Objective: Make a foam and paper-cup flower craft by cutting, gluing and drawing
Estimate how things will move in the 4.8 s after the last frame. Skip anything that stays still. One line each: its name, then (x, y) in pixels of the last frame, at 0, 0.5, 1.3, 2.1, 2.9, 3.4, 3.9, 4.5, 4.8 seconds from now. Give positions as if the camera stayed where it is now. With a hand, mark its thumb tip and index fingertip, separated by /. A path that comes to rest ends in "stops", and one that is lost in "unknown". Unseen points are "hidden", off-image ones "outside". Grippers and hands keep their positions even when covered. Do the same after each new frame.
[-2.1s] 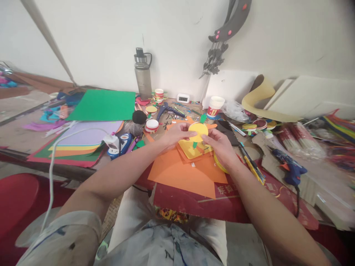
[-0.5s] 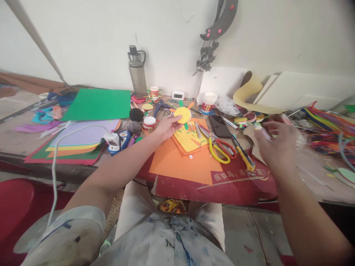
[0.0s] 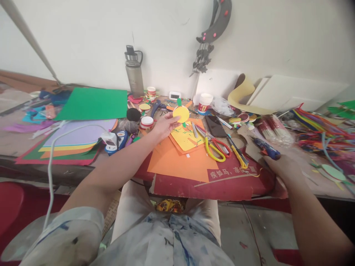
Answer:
yellow foam and paper-cup flower craft: (181, 114) (185, 117) (192, 129) (192, 131) (191, 130) (190, 124) (188, 118) stops
blue hot glue gun: (267, 149) (283, 146) (246, 132) (232, 131) (232, 131) (269, 137) (270, 146) (271, 150) (271, 150)
left hand: (183, 117)/(178, 115) (187, 125)/(180, 120) (192, 131)/(190, 127) (187, 131)/(191, 127) (186, 133)/(191, 127) (186, 127)/(186, 120) (185, 122)/(182, 114) (186, 124)/(184, 115) (186, 126)/(185, 117)
right hand: (259, 156)/(272, 162) (272, 151)/(286, 153) (235, 147)/(245, 141) (223, 143)/(234, 141) (223, 142)/(231, 141) (258, 143)/(259, 144) (260, 144)/(264, 143) (193, 142)/(192, 143) (195, 141)/(192, 143)

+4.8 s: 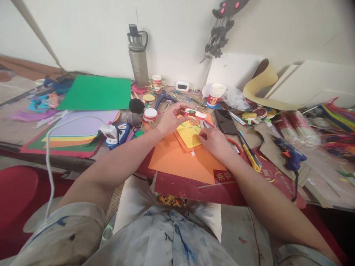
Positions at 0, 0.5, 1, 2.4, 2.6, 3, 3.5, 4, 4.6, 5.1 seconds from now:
yellow foam and paper-cup flower craft: (196, 113) (198, 123) (197, 120) (198, 127) (198, 127) (198, 127) (198, 121) (198, 115) stops
small orange foam strip: (198, 137) (203, 135) (211, 128) (211, 121) (211, 121) (210, 121) (213, 124) stops
left hand: (193, 120)/(192, 110) (192, 125)/(194, 118) (191, 124)/(191, 114) (193, 129)/(195, 121) (194, 129)/(195, 121) (196, 126)/(194, 121) (197, 128)/(194, 119) (198, 121)/(193, 117) stops
right hand: (201, 137)/(198, 139) (200, 137)/(198, 140) (209, 122)/(213, 124) (211, 124)/(211, 124) (211, 125)/(210, 125) (210, 126)/(209, 127) (206, 127)/(205, 124) (221, 116)/(206, 120) stops

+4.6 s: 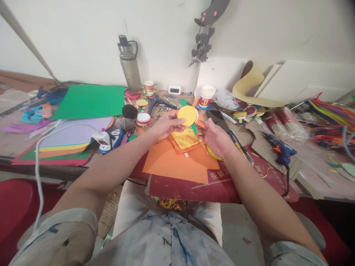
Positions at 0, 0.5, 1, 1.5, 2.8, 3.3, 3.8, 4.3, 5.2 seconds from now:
yellow foam and paper-cup flower craft: (187, 116) (188, 116) (188, 117) (177, 108) (180, 111) (182, 110) (180, 107) (176, 100) hidden
blue hot glue gun: (282, 149) (282, 149) (282, 149) (282, 149) hidden hidden (292, 134) (215, 128) (210, 131)
left hand: (188, 119)/(184, 120) (188, 121)/(185, 120) (189, 121)/(184, 121) (175, 109)/(175, 113) (182, 110)/(173, 113) (181, 110)/(174, 112) (179, 107)/(174, 112) (173, 103)/(173, 109) unknown

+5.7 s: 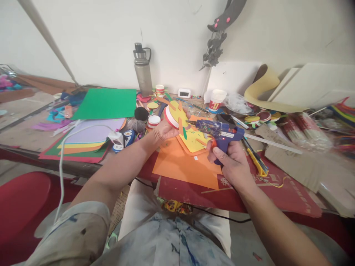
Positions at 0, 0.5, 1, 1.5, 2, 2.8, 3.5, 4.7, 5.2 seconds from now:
yellow foam and paper-cup flower craft: hidden (175, 116) (178, 114) (183, 116) (186, 122) (187, 129) hidden (196, 110) (194, 110)
blue hot glue gun: (223, 134) (223, 134) (264, 142) (286, 150) (307, 159) stops
small orange foam strip: (201, 141) (201, 141) (201, 141) (201, 141) (202, 140) (201, 125) (199, 125) (213, 113) (210, 111)
right hand: (211, 147)/(215, 141) (211, 148)/(216, 142) (250, 147)/(254, 145) unknown

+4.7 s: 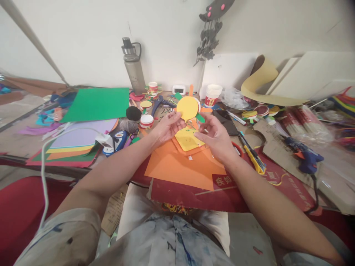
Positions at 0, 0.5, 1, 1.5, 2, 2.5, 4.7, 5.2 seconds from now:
yellow foam and paper-cup flower craft: (188, 108) (186, 107) (188, 108) (187, 108) (188, 109) (188, 109) (179, 110) (177, 111)
left hand: (186, 110)/(181, 116) (185, 109)/(181, 116) (187, 111)/(182, 117) (188, 111)/(181, 118) (188, 111)/(183, 117) (188, 111)/(182, 117) (175, 105)/(172, 107) (173, 108)/(173, 107)

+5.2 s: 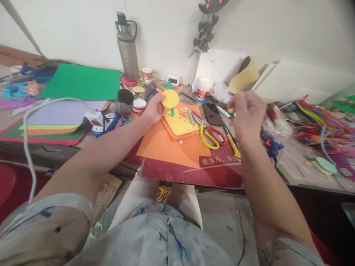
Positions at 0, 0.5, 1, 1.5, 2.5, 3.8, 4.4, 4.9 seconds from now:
yellow foam and paper-cup flower craft: (170, 99) (172, 103) (173, 103) (178, 112) (180, 115) stops
red pen: hidden hidden (208, 95) (198, 98) (203, 111) (201, 113) stops
left hand: (166, 96)/(167, 94) (173, 99)/(171, 98) (174, 101)/(172, 98) (182, 106)/(181, 106) (187, 112)/(185, 106) (187, 113)/(186, 105) stops
right hand: (213, 103)/(214, 101) (199, 120)/(198, 118) (205, 95)/(208, 89) (202, 91)/(193, 97) (188, 105)/(189, 103) (186, 106)/(185, 104) stops

